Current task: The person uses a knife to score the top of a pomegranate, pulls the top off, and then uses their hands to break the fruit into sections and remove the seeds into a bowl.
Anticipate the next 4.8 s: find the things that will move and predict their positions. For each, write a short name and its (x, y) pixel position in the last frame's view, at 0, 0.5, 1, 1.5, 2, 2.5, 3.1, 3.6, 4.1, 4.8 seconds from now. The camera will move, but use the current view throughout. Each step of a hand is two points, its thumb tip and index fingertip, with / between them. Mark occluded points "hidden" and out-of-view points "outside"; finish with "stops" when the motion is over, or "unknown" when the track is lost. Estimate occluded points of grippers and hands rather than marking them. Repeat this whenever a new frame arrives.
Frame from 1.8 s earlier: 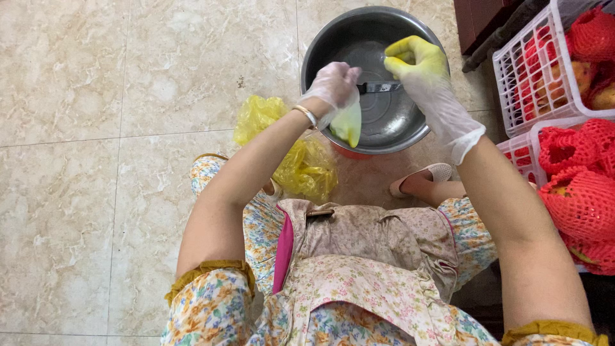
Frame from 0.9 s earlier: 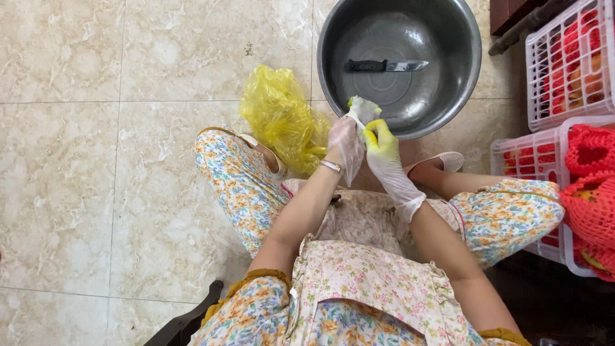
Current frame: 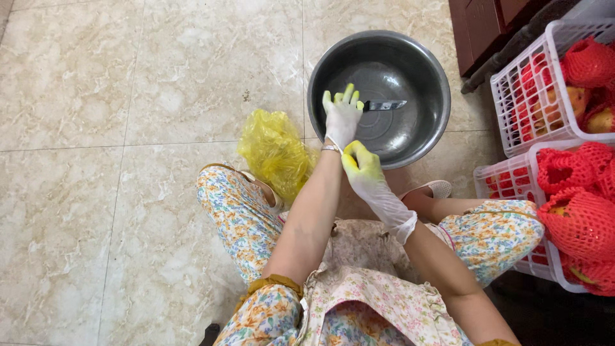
left hand: (326, 92)/(344, 84) (319, 45)/(342, 37) (384, 114)/(399, 68) (345, 77)/(401, 62) (398, 85)/(387, 61) (382, 97)/(375, 71) (375, 115)/(371, 106) (355, 59)/(350, 54) (249, 24)/outside (402, 163)/(401, 159)
right hand: (346, 154)/(347, 155) (332, 183)/(337, 183) (339, 148)/(341, 145) (363, 151)/(375, 127) (361, 152)/(370, 138) (359, 149)/(363, 147) (357, 138)/(358, 128) (348, 149)/(350, 139) (332, 209)/(331, 197) (482, 117)/(429, 82)

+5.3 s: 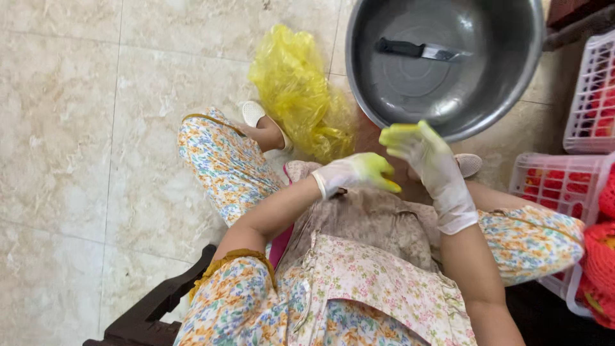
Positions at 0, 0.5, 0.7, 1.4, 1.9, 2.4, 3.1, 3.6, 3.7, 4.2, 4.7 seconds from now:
yellow plastic bag: (298, 91) (299, 101) (294, 108) (381, 170) (351, 173) (342, 168) (370, 163) (377, 165) (371, 162) (381, 152) (381, 152)
large metal bowl: (444, 48) (444, 48) (444, 48) (444, 48) (444, 48) (444, 48) (444, 48) (444, 48) (438, 54) (497, 23) (460, 38)
left hand: (393, 190)/(385, 178) (318, 159)/(333, 148) (330, 156)/(336, 146) (289, 144)/(298, 108) (310, 146)/(308, 145) (311, 163)/(321, 152) (366, 168)/(363, 157) (348, 152)/(354, 122) (350, 150)/(349, 135) (381, 94)/(381, 77) (330, 86)/(342, 80)
right hand: (423, 123)/(391, 130) (371, 181)/(376, 173) (370, 187)/(380, 171) (458, 174)/(460, 168) (407, 224)/(407, 234) (372, 156)/(368, 153) (413, 183)/(446, 153) (442, 128)/(435, 138) (439, 123)/(428, 127) (489, 115)/(485, 118) (476, 114)/(471, 117)

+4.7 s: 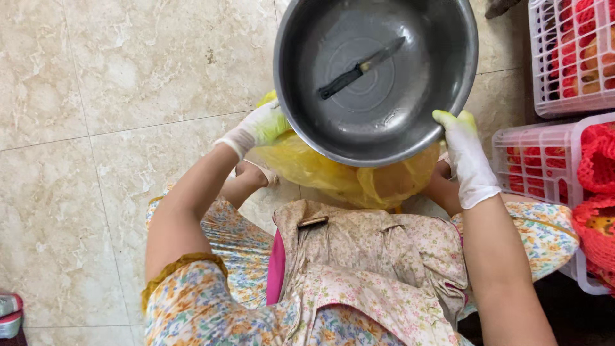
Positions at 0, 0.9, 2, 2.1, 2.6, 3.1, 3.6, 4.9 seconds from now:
large metal bowl: (376, 67) outside stops
left hand: (287, 125)/(297, 116) (378, 216)/(392, 210) outside outside outside outside (452, 303)/(480, 271) (440, 277)/(463, 254)
right hand: (436, 113)/(433, 117) (402, 157)/(461, 135) outside outside outside outside outside outside/(500, 335)

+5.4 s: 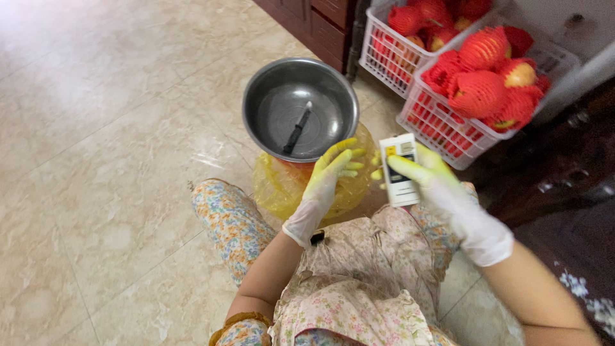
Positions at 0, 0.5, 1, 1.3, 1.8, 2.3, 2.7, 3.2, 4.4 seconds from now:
yellow plastic bag: (298, 185) (298, 185) (298, 185) (357, 189) (343, 221) (324, 202) (324, 202) (324, 213) (316, 211)
large metal bowl: (300, 110) (300, 110) (300, 110) (300, 110) (300, 110) (287, 123) (299, 141) (293, 157) (293, 157)
pomegranate: hidden hidden hidden hidden hidden hidden hidden (473, 140) (427, 151)
red foam net sleeve: hidden hidden hidden hidden hidden hidden hidden (473, 141) (437, 150)
left hand: (349, 153)/(357, 142) (427, 182)/(436, 176) (389, 193)/(388, 185) (350, 212)/(348, 209) (323, 261)/(319, 259) (288, 207)/(282, 201) (281, 214)/(284, 211) (312, 227)/(312, 229) (393, 132)/(412, 147)

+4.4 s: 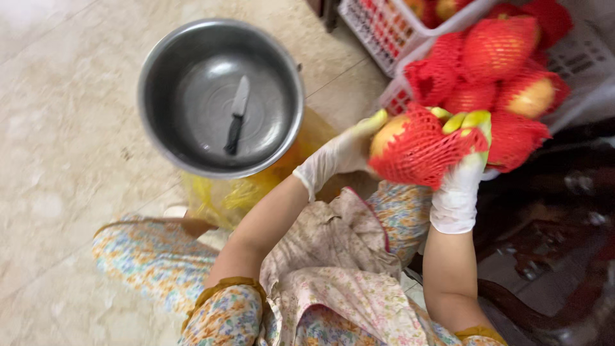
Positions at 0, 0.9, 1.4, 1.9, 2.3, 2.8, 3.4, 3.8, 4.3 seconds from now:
black-handled knife: (237, 115) (237, 115) (248, 117) (244, 127) (252, 157) (276, 176) (257, 180) (275, 174) (278, 174)
pomegranate: (413, 147) (169, 180) (201, 177) (185, 165) (200, 148) (223, 148) (226, 158) (223, 160) (236, 163)
red foam net sleeve: (428, 147) (289, 197) (297, 199) stops
left hand: (373, 106)/(397, 121) (125, 201)/(173, 165) (177, 198)/(196, 173) (153, 178)/(183, 153) (171, 160)/(205, 135) (197, 157)/(218, 138) (241, 174)/(210, 139) (223, 170)/(206, 140) (203, 156)/(233, 145)
right hand: (458, 129)/(458, 130) (290, 211)/(274, 183) (247, 135)/(262, 116) (253, 131)/(256, 119) (254, 146)/(243, 135) (262, 156)/(254, 131) (239, 160)/(233, 144) (257, 169)/(249, 140) (267, 180)/(244, 142)

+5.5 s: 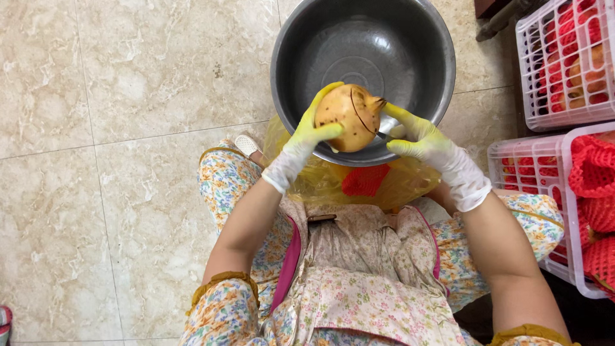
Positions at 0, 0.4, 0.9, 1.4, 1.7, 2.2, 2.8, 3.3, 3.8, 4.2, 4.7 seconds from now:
black-handled knife: (404, 149) (412, 156) (402, 164) (406, 138) (407, 149) (402, 138) (422, 146) (412, 154) (397, 165) (396, 160) (398, 164)
pomegranate: (347, 117) (352, 123) (349, 119) (347, 112) (332, 92) stops
pomegranate crown cap: hidden hidden (366, 101) (398, 80) (388, 87) (373, 104) (399, 89) (376, 99) (360, 101) (366, 108) (362, 118)
left hand: (339, 130)/(338, 87) (333, 114)/(345, 99) (343, 106)/(345, 93) (358, 115)/(341, 84) (350, 110)/(337, 70) (356, 79)/(375, 81) (371, 95)/(381, 91) (363, 93)/(363, 92) (351, 97)/(347, 103) (361, 108)/(358, 107) (357, 114)/(355, 114)
right hand: (389, 146)/(382, 101) (386, 149)/(375, 105) (373, 123)/(370, 98) (414, 84)/(401, 100) (399, 98)/(389, 109) (374, 125)/(388, 85) (414, 93)/(404, 110) (402, 105)/(387, 112) (376, 118)/(376, 97) (382, 112)/(378, 94) (383, 113)/(373, 97)

